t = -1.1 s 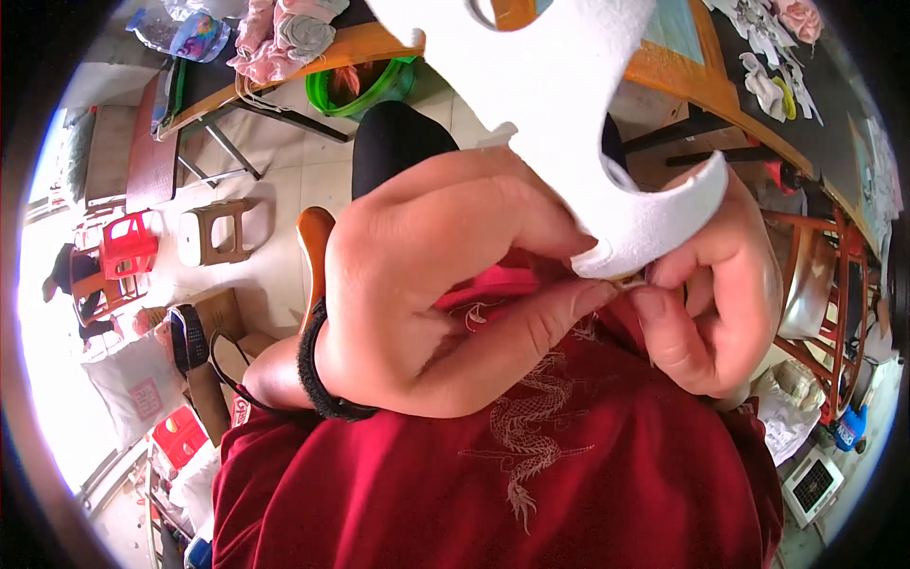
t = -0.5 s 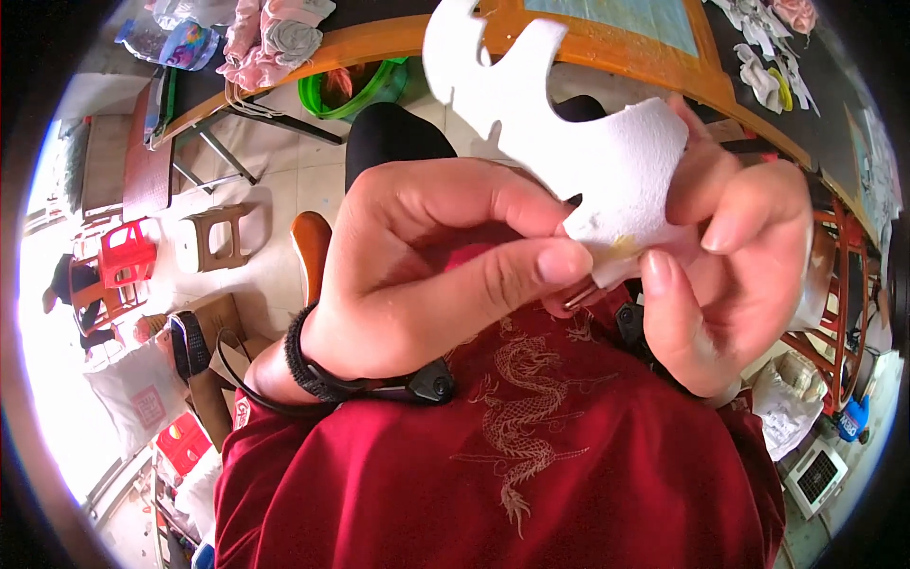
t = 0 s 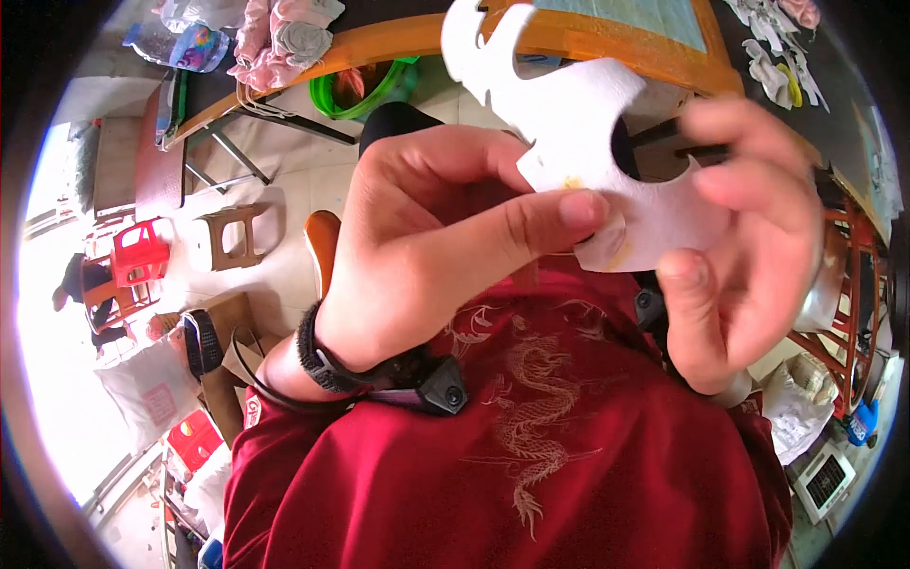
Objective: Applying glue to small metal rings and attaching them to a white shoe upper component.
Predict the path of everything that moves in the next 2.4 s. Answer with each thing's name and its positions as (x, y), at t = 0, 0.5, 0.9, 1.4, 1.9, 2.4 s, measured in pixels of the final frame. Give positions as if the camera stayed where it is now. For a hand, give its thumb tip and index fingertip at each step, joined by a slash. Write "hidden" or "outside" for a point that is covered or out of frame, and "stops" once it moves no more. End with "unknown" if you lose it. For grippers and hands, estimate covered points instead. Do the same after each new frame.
white shoe upper piece: (583, 142) (603, 122) (621, 128) (565, 118) (523, 139) (561, 112)
left hand: (581, 206)/(585, 201) (612, 223)/(578, 148) (600, 251)/(589, 151) (608, 220)/(608, 141) (567, 170)/(579, 161) (545, 128)/(573, 167)
right hand: (668, 247)/(715, 184) (655, 234)/(683, 225) (655, 245)/(674, 235) (687, 210)/(694, 186) (626, 178)/(633, 162) (628, 192)/(652, 176)

